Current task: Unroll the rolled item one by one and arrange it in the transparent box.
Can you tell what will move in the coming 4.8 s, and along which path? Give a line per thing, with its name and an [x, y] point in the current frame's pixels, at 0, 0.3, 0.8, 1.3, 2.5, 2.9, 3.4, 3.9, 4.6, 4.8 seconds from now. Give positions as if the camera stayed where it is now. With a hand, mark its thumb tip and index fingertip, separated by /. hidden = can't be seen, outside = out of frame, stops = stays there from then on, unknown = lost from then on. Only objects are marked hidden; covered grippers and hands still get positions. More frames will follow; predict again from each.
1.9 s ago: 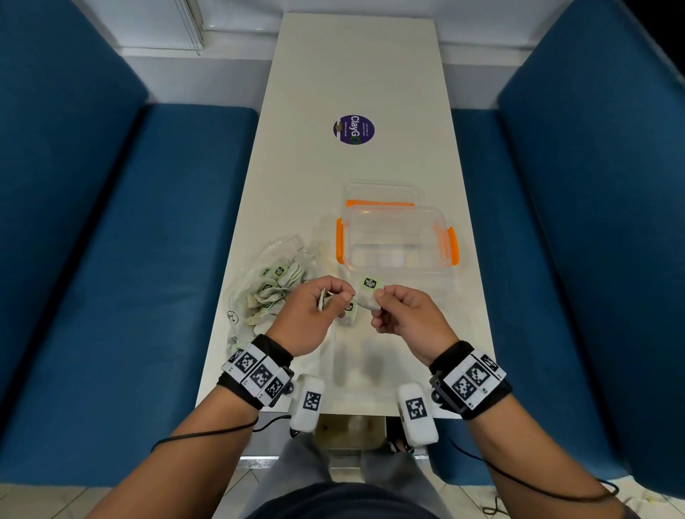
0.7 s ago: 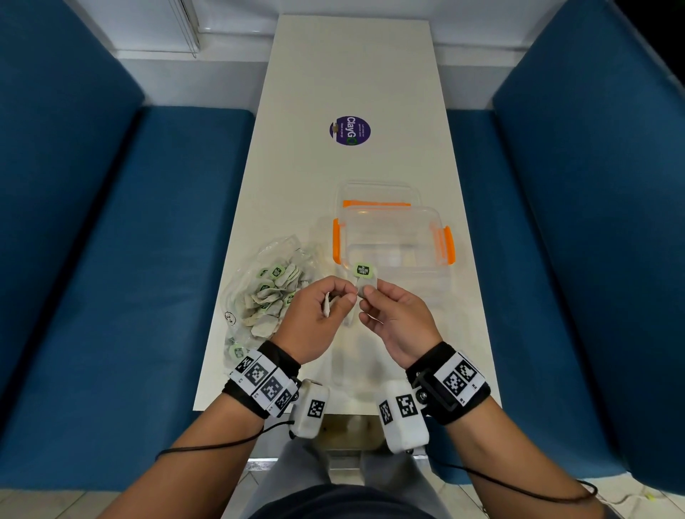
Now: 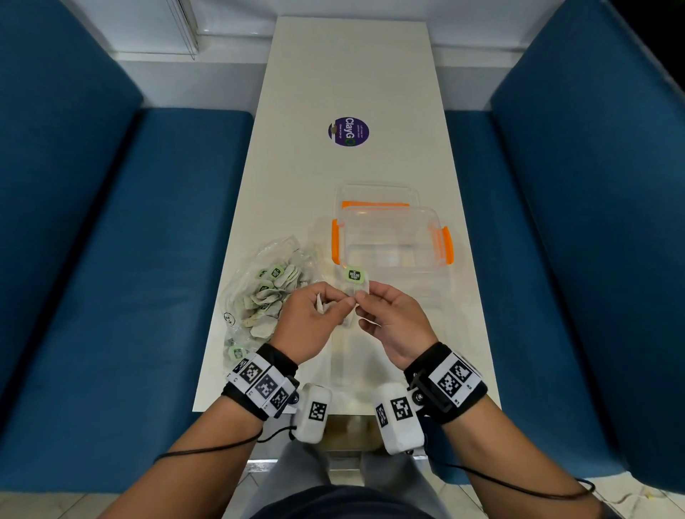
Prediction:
green-labelled tea bag: [355, 281] [353, 286] [356, 296] [361, 304] hidden hidden hidden [338, 311] stops
green-labelled tea bag: hidden hidden hidden hidden [323, 321] [339, 307] [346, 305] [344, 329] [338, 321] [336, 319]
green-labelled tea bag: hidden hidden hidden hidden hidden [306, 300] [311, 294] [303, 341] [313, 346] [310, 344]
left hand: [349, 300]/[347, 302] [348, 299]/[347, 287] [349, 308]/[351, 308] [324, 314]/[327, 299] [341, 329]/[342, 299] [334, 305]/[333, 286] [335, 301]/[336, 285] [315, 335]/[323, 317] [322, 361]/[323, 329] [320, 362]/[319, 322]
right hand: [358, 295]/[357, 288] [355, 301]/[354, 295] [360, 288]/[356, 289] [362, 315]/[372, 328] [339, 320]/[339, 321] [353, 312]/[355, 309] [347, 316]/[354, 326] [345, 341]/[351, 349] [335, 334]/[341, 312] [339, 327]/[352, 308]

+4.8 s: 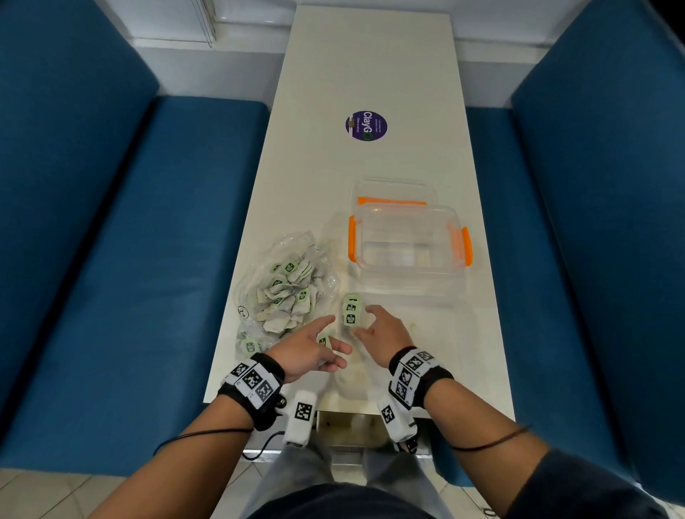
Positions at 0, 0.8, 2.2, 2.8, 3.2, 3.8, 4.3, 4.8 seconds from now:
green-labelled tea bag: [323, 341] [367, 304] [353, 338] [351, 326] stops
left hand: [333, 360]/[333, 319] [356, 311]/[362, 306] [342, 367]/[333, 360] [339, 369]/[338, 335] [327, 353]/[324, 343] [258, 290]/[259, 273] [260, 283]/[264, 265] [273, 243]/[287, 262]
right hand: [353, 325]/[365, 306] [375, 299]/[372, 301] [358, 344]/[366, 355] [345, 340]/[355, 314] [348, 326]/[356, 313] [289, 282]/[300, 267] [286, 276]/[293, 272] [279, 265]/[272, 266]

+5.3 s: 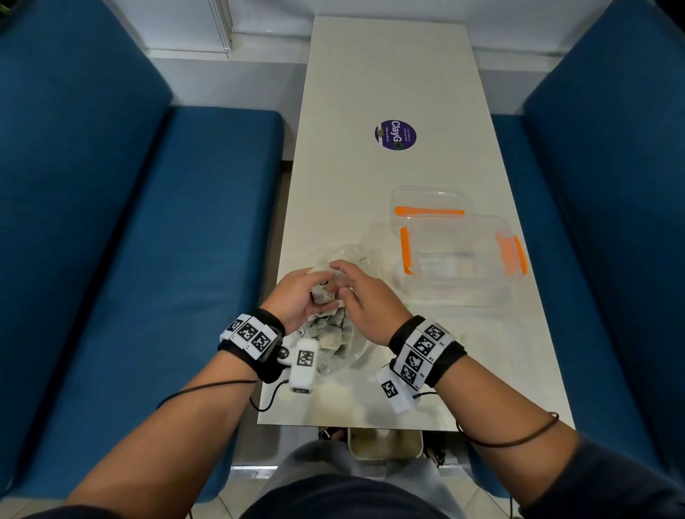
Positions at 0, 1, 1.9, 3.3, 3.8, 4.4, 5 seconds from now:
green-labelled tea bag: hidden [356, 286] [410, 286] [435, 291] [435, 286] [436, 285] [434, 280]
green-labelled tea bag: hidden hidden [390, 275] [417, 275] [414, 271] stops
green-labelled tea bag: hidden hidden [380, 289] [405, 288] [402, 283] stops
left hand: [333, 274]/[341, 282] [364, 286]/[370, 283] [407, 284]/[405, 282] [432, 286]/[427, 286] [433, 283]/[421, 280] [435, 297]/[431, 294] [432, 291]/[433, 283]
right hand: [344, 288]/[332, 262] [385, 282]/[391, 284] [424, 293]/[419, 294] [457, 297]/[462, 295] [442, 298]/[441, 302] [450, 306]/[451, 309] [454, 303]/[456, 306]

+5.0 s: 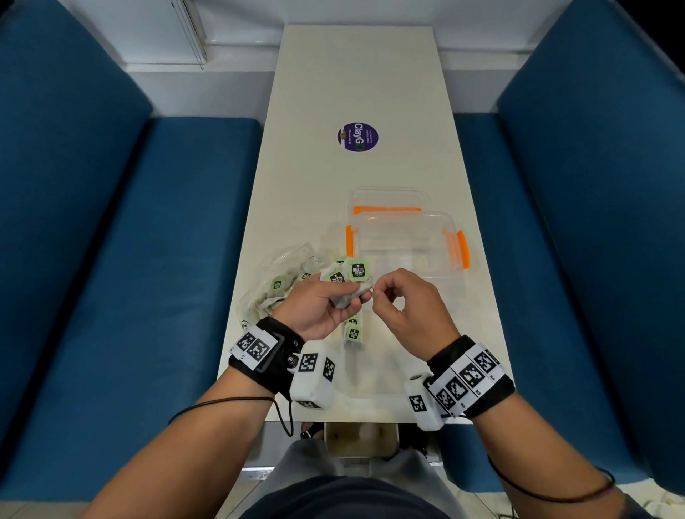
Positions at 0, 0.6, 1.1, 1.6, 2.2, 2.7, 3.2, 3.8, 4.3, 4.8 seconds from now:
green-labelled tea bag: [359, 274] [358, 263] [366, 271] [371, 276] [371, 289] [361, 343] [355, 340] stops
green-labelled tea bag: [340, 262] [334, 264] [340, 268] [341, 273] [341, 285] [329, 308] [331, 315] [354, 305] [353, 298] [352, 294]
green-labelled tea bag: [335, 277] [331, 275] [336, 282] [336, 288] [334, 297] [319, 320] [320, 327] [322, 322] [327, 309] [331, 306]
left hand: [357, 285]/[364, 278] [361, 271]/[362, 276] [363, 285]/[365, 280] [363, 293]/[363, 287] [360, 305]/[358, 297] [328, 333]/[340, 322] [330, 339]/[342, 331] [329, 334]/[341, 311] [351, 310]/[348, 307] [356, 310]/[350, 302]
right hand: [376, 296]/[378, 299] [370, 295]/[370, 297] [374, 280]/[371, 286] [367, 291]/[385, 308] [365, 300]/[375, 313] [365, 352]/[382, 364] [355, 350]/[368, 345] [361, 299]/[360, 300] [362, 297]/[364, 292] [363, 310]/[363, 311]

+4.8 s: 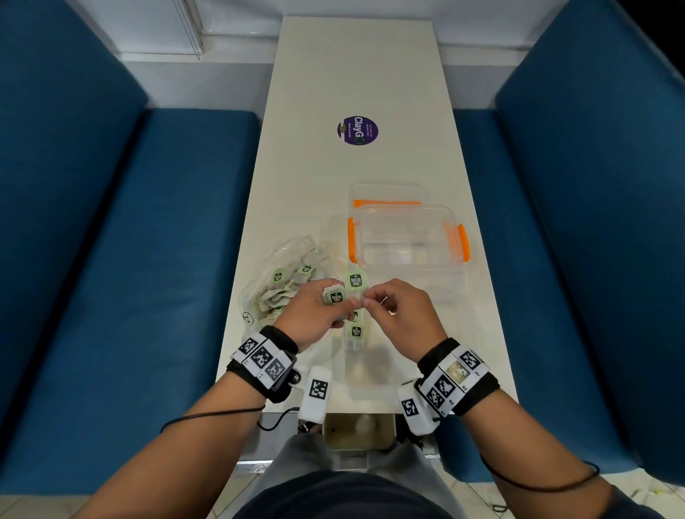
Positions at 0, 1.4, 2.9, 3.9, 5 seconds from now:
green-labelled tea bag: [355, 285] [362, 291] [355, 341] stops
green-labelled tea bag: [334, 296] [337, 298] [338, 312] [356, 295] [361, 289]
green-labelled tea bag: hidden hidden [322, 305] [332, 299] [332, 287]
left hand: [359, 301]/[353, 293] [361, 304]/[363, 300] [332, 319]/[336, 306] [352, 301]/[350, 302] [353, 288]/[357, 293]
right hand: [366, 301]/[366, 301] [369, 287]/[367, 297] [356, 343]/[370, 343] [363, 303]/[359, 288] [375, 287]/[372, 292]

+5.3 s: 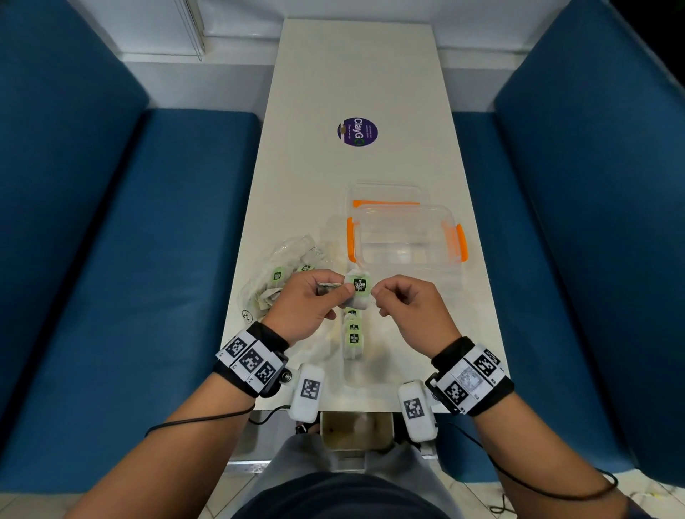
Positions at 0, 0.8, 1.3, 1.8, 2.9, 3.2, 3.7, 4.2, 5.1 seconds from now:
green-labelled tea bag: [359, 288] [357, 288] [354, 281] [350, 268] [353, 268] [354, 267] [356, 262] [365, 282] [367, 283]
green-labelled tea bag: [329, 286] [327, 283] [324, 279] [321, 272] [330, 277] [330, 278] [330, 275] [337, 282] [337, 293]
left hand: [350, 286]/[354, 289] [349, 283]/[354, 286] [346, 277]/[348, 278] [341, 266]/[344, 272] [357, 282]/[356, 273] [358, 281]/[354, 273] [357, 275]/[351, 275] [370, 296]/[361, 281] [362, 293]/[363, 297]
right hand: [377, 291]/[373, 298] [371, 286]/[363, 293] [365, 301]/[363, 309] [375, 294]/[375, 290] [373, 281]/[370, 284] [374, 285]/[373, 288] [363, 291]/[362, 292] [369, 280]/[366, 290] [368, 284]/[369, 294]

